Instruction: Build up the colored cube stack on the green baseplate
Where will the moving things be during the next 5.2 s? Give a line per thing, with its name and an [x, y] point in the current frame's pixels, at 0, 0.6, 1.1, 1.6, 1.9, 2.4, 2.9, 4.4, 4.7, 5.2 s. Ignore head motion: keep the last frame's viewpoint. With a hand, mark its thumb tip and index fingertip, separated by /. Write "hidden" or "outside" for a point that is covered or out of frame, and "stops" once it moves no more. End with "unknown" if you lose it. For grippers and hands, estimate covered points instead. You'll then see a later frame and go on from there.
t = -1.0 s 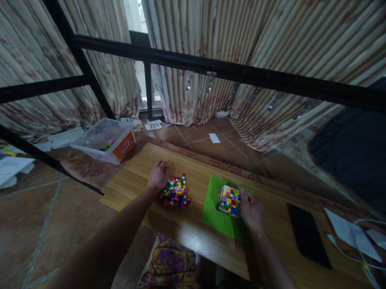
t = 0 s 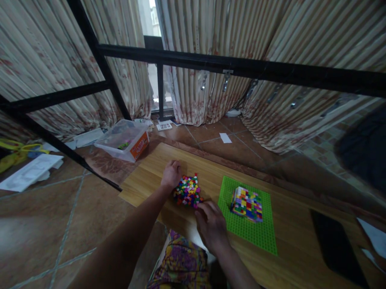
small magenta cube: [196, 206] [232, 203] [264, 200] [255, 194] [256, 193] [256, 194] [256, 194] hidden hidden hidden
small orange cube: hidden hidden hidden hidden hidden hidden hidden [210, 205] [244, 207] [263, 195]
right hand: [198, 210]/[195, 209] [210, 214]/[205, 214] [272, 202]/[266, 201] [263, 195]/[257, 193] [263, 195]/[256, 193] [261, 194]/[257, 195] [260, 195]/[256, 195] [211, 206]/[208, 206] [245, 210]/[242, 208] [264, 197]/[263, 196]

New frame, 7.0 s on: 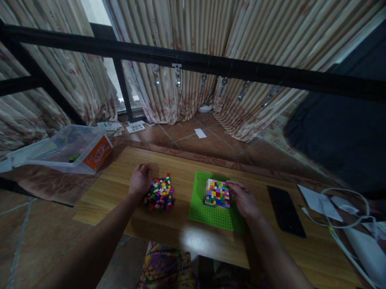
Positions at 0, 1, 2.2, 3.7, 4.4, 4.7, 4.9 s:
small purple cube: hidden hidden [210, 195] [226, 184] hidden hidden hidden
right hand: [229, 184]/[227, 183] [219, 181]/[217, 180] [213, 198]/[207, 197] [226, 186]/[225, 183] [176, 211]/[170, 212] [171, 209]/[169, 210] [172, 209]/[171, 211]

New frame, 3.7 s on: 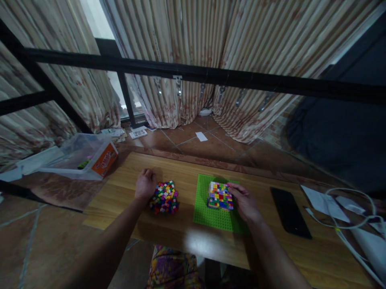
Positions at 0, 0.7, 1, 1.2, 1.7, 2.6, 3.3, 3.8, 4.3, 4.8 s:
small red cube: hidden hidden [173, 209] [173, 208] [192, 210] [232, 187] [232, 186] [233, 186] [233, 187] [230, 184]
right hand: [228, 187]/[228, 184] [180, 212]/[175, 214] [175, 210]/[174, 212] [176, 210]/[175, 213] [194, 210]/[191, 211] [232, 187]/[231, 185] [232, 187]/[230, 187] [234, 187]/[232, 188] [233, 187]/[232, 188] [231, 182]/[227, 184]

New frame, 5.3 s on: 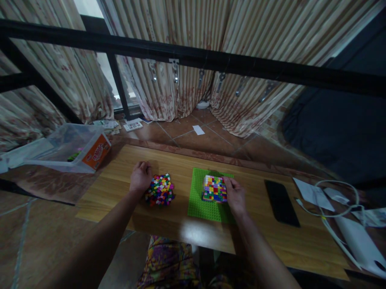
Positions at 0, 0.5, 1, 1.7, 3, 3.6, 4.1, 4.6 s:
small dark red cube: hidden hidden hidden [163, 196] [222, 181] [220, 179] [221, 178] hidden
right hand: [225, 177]/[221, 180] [231, 185]/[227, 183] [182, 223]/[177, 216] [165, 194]/[163, 194] [225, 184]/[218, 182] [222, 182]/[215, 178] [226, 181]/[220, 178] [220, 177]/[219, 174]

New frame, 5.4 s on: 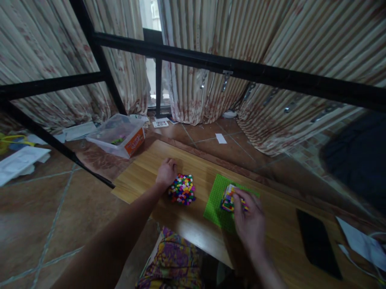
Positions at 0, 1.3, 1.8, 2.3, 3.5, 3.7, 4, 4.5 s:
small dark cube: hidden [242, 206] [248, 195] [245, 192] [245, 191] hidden hidden hidden
right hand: [234, 198]/[232, 192] [242, 209]/[237, 205] [250, 196]/[244, 195] [250, 194]/[244, 193] [248, 191]/[243, 190] [251, 188]/[243, 191] [242, 189]/[239, 191] [238, 191]/[238, 188]

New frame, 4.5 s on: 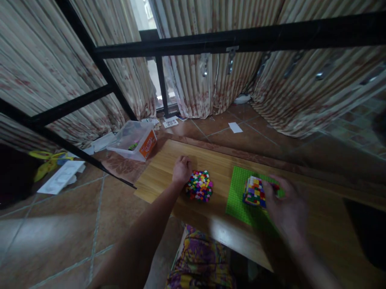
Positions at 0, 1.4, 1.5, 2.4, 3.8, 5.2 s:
right hand: [260, 182]/[261, 178] [222, 190]/[221, 186] [221, 191]/[221, 185] [222, 190]/[217, 191] [214, 193]/[205, 193] [210, 193]/[205, 189]

